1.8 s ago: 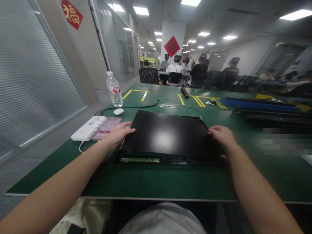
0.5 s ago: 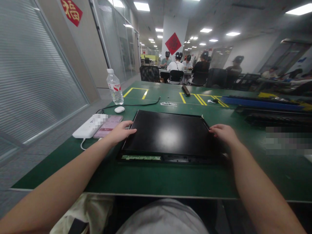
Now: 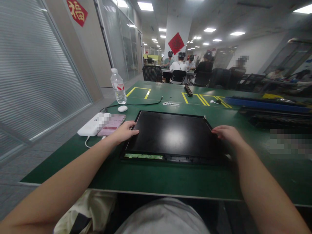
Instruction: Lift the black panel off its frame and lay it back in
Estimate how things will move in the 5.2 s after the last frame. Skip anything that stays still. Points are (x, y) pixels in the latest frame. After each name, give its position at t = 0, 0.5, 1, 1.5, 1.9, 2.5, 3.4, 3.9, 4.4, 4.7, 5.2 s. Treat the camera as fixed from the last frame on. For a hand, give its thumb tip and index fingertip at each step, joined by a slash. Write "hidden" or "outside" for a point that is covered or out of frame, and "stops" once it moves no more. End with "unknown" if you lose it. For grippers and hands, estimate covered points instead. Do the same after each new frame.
left hand: (141, 132)/(139, 128) (141, 132)/(139, 128) (141, 133)/(139, 127) (140, 132)/(140, 123) (139, 144)/(145, 132) (135, 151)/(148, 137) (137, 150)/(149, 137) (135, 129)/(137, 128) (134, 130)/(139, 129) (134, 130)/(139, 129) (133, 130)/(138, 126)
right hand: (214, 131)/(213, 131) (214, 132)/(213, 131) (213, 132)/(214, 131) (216, 132)/(213, 130) (215, 130)/(211, 128) (210, 131)/(205, 130) (210, 131)/(205, 130) (214, 133)/(211, 132) stops

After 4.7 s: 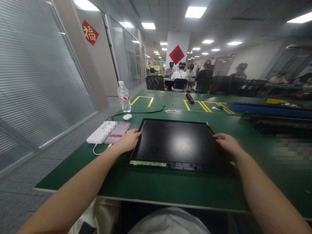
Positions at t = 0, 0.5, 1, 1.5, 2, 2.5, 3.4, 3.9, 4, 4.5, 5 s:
left hand: (138, 137)/(143, 136) (137, 137)/(142, 133) (137, 137)/(141, 133) (138, 137)/(142, 130) (137, 137)/(143, 129) (137, 137)/(142, 131) (137, 137)/(145, 131) (140, 134)/(142, 126) (140, 133)/(141, 125) (145, 136)/(144, 127) (145, 134)/(144, 124)

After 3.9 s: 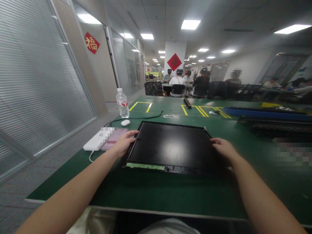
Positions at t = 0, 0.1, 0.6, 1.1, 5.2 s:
left hand: (137, 140)/(139, 132) (137, 140)/(138, 131) (142, 143)/(141, 133) (142, 140)/(142, 130) (146, 148)/(149, 144)

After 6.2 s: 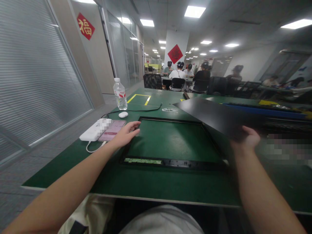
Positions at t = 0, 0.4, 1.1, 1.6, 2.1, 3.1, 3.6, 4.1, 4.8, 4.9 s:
flat black display panel: (219, 118) (188, 123) (168, 127) (167, 129) (169, 131) (172, 134) stops
left hand: (141, 130)/(141, 124) (133, 121)/(137, 120) (129, 123)/(134, 114) (132, 128)/(132, 120) (138, 130)/(134, 120) (142, 134)/(137, 126) (142, 135)/(137, 126) (142, 136)/(137, 127) (140, 132)/(135, 127) (139, 133)/(136, 128)
right hand: (241, 127)/(241, 125) (229, 127)/(228, 123) (212, 131)/(209, 131) (214, 132)/(211, 130) (216, 131)/(212, 130) (215, 133)/(214, 133) (215, 135)/(214, 134) (214, 136)/(212, 135) stops

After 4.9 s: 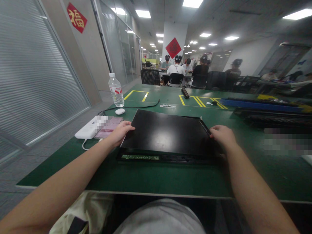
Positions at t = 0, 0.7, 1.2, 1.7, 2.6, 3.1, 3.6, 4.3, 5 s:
left hand: (136, 129)/(132, 125) (139, 128)/(133, 123) (138, 129)/(133, 124) (138, 130)/(136, 123) (137, 130)/(137, 121) (137, 129)/(138, 121) (137, 127)/(137, 120) (135, 129)/(136, 128) (138, 132)/(136, 129)

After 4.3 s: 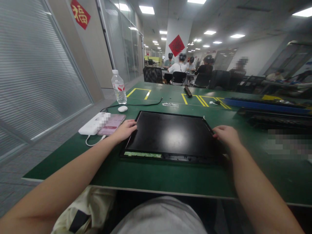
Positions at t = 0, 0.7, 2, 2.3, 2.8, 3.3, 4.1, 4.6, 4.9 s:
left hand: (138, 126)/(139, 126) (141, 130)/(139, 126) (134, 148)/(144, 133) (132, 149)/(145, 134) (130, 148)/(146, 136) (138, 135)/(141, 128) (134, 129)/(138, 127) (132, 131)/(138, 125) (132, 131)/(139, 128)

